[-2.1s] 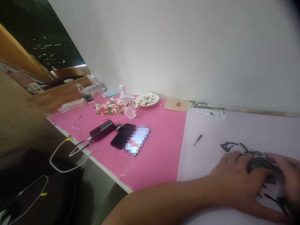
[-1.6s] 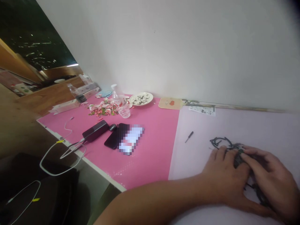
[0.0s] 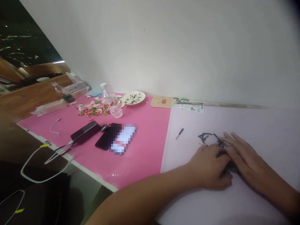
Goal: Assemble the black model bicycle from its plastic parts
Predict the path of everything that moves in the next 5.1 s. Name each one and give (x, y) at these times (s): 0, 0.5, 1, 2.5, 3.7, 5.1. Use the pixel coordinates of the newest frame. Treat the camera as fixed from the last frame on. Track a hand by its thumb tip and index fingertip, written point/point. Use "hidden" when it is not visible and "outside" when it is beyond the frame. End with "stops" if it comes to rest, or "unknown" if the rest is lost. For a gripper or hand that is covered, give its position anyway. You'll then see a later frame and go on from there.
pile of dark plastic bicycle parts: (225, 155) (228, 160) (223, 159) (222, 154) stops
small dark green block: hidden hidden hidden hidden (252, 158) (260, 144)
black spoked model wheel: hidden hidden hidden (244, 151) (255, 156) (257, 157)
left hand: (234, 176)/(236, 159) (234, 179)/(238, 160) (229, 176)/(219, 146) (211, 153)/(205, 141) (209, 148)/(202, 139) (209, 149)/(203, 139)
right hand: (226, 150)/(219, 139) (230, 146)/(222, 143) (225, 148)/(218, 142) (232, 147)/(233, 148) (241, 163)/(240, 149) (263, 139)/(257, 143)

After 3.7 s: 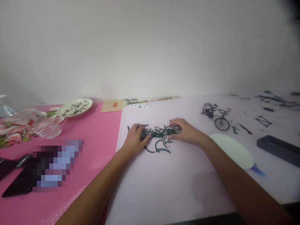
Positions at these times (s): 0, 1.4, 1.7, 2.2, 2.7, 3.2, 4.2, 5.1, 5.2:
small dark green block: (171, 132) (174, 121) (176, 119) stops
black spoked model wheel: (177, 129) (178, 130) (178, 130) (169, 132) (171, 130) (174, 129) (171, 129) stops
left hand: (150, 135)/(146, 129) (150, 136)/(147, 129) (151, 136)/(149, 129) (162, 153)/(161, 135) (158, 144)/(156, 127) (154, 141)/(154, 129) (152, 139)/(152, 133) stops
right hand: (169, 138)/(169, 128) (176, 118)/(176, 121) (178, 118)/(179, 116) (164, 132)/(159, 129) (164, 132)/(163, 132) (167, 125)/(166, 125) (164, 133)/(163, 132) (165, 125)/(165, 125) (166, 125)/(165, 124)

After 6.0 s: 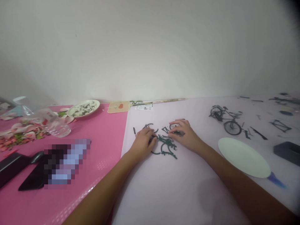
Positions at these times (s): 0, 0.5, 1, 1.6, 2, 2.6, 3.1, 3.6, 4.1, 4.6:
dark model bicycle frame: hidden hidden (150, 135) (141, 138) (142, 135) (141, 134) (140, 132) (141, 131) (152, 135) (154, 136)
left hand: (156, 138)/(157, 137) (156, 141)/(157, 137) (156, 137)/(155, 135) (141, 121)/(142, 126) (138, 120)/(139, 123) (136, 121)/(138, 124) (135, 121)/(136, 123) (135, 122)/(136, 124) (146, 122)/(147, 127) (152, 125)/(153, 131)
right hand: (168, 134)/(169, 134) (168, 137)/(169, 138) (168, 138)/(167, 138) (168, 137)/(169, 138) (170, 132)/(171, 133) (171, 129)/(172, 130) (170, 129)/(172, 130) (170, 129)/(172, 130) (163, 141)/(163, 145) (159, 148)/(159, 149)

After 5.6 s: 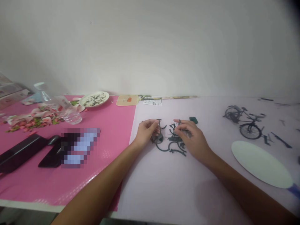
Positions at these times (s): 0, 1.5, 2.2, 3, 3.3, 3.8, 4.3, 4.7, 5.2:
left hand: (161, 120)/(160, 125) (156, 119)/(155, 122) (157, 120)/(156, 123) (161, 123)/(160, 126) (160, 123)/(160, 125) (161, 123)/(160, 126) (161, 123)/(160, 126) (162, 123)/(160, 125) (164, 127)/(164, 130)
right hand: (176, 129)/(176, 131) (171, 139)/(165, 134) (173, 135)/(167, 132) (173, 135)/(168, 130) (176, 133)/(170, 130) (176, 132)/(171, 130) (176, 133)/(171, 130) (176, 133)/(171, 129) (176, 135)/(168, 131)

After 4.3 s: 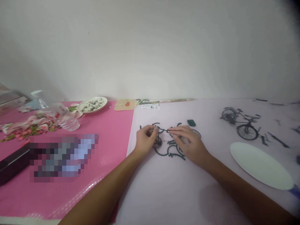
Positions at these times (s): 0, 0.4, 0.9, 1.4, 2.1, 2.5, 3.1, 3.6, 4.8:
dark model bicycle frame: (161, 131) (161, 130) (161, 131) (163, 132) (170, 137) (169, 137) (168, 132) (167, 135) (164, 143)
left hand: (159, 127)/(158, 129) (159, 127)/(158, 129) (162, 131)/(162, 134) (162, 132)/(163, 134) (171, 143)/(174, 135) (169, 141)/(173, 137) (166, 135)/(165, 134) (163, 136)/(165, 135) (172, 140)/(172, 144)
right hand: (174, 136)/(169, 133) (174, 137)/(169, 133) (174, 138)/(166, 135) (175, 137)/(172, 124) (173, 136)/(172, 130) (173, 136)/(171, 132) (174, 134)/(177, 130) (171, 137)/(173, 136) (169, 142)/(170, 139)

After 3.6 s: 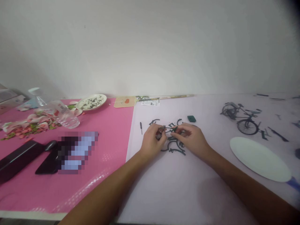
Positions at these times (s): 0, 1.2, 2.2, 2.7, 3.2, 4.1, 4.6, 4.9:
dark model bicycle frame: (167, 131) (164, 139) (152, 131) (149, 128) (150, 128) (160, 131) stops
left hand: (164, 132)/(166, 131) (172, 136)/(173, 139) (157, 124)/(157, 132) (155, 124)/(157, 130) (155, 126)/(160, 132) (162, 129)/(165, 137) (163, 129)/(165, 136) (163, 132)/(162, 138)
right hand: (171, 132)/(174, 132) (170, 138)/(170, 135) (181, 125)/(181, 127) (181, 138)/(183, 137) (182, 134)/(183, 135) (173, 133)/(173, 131) stops

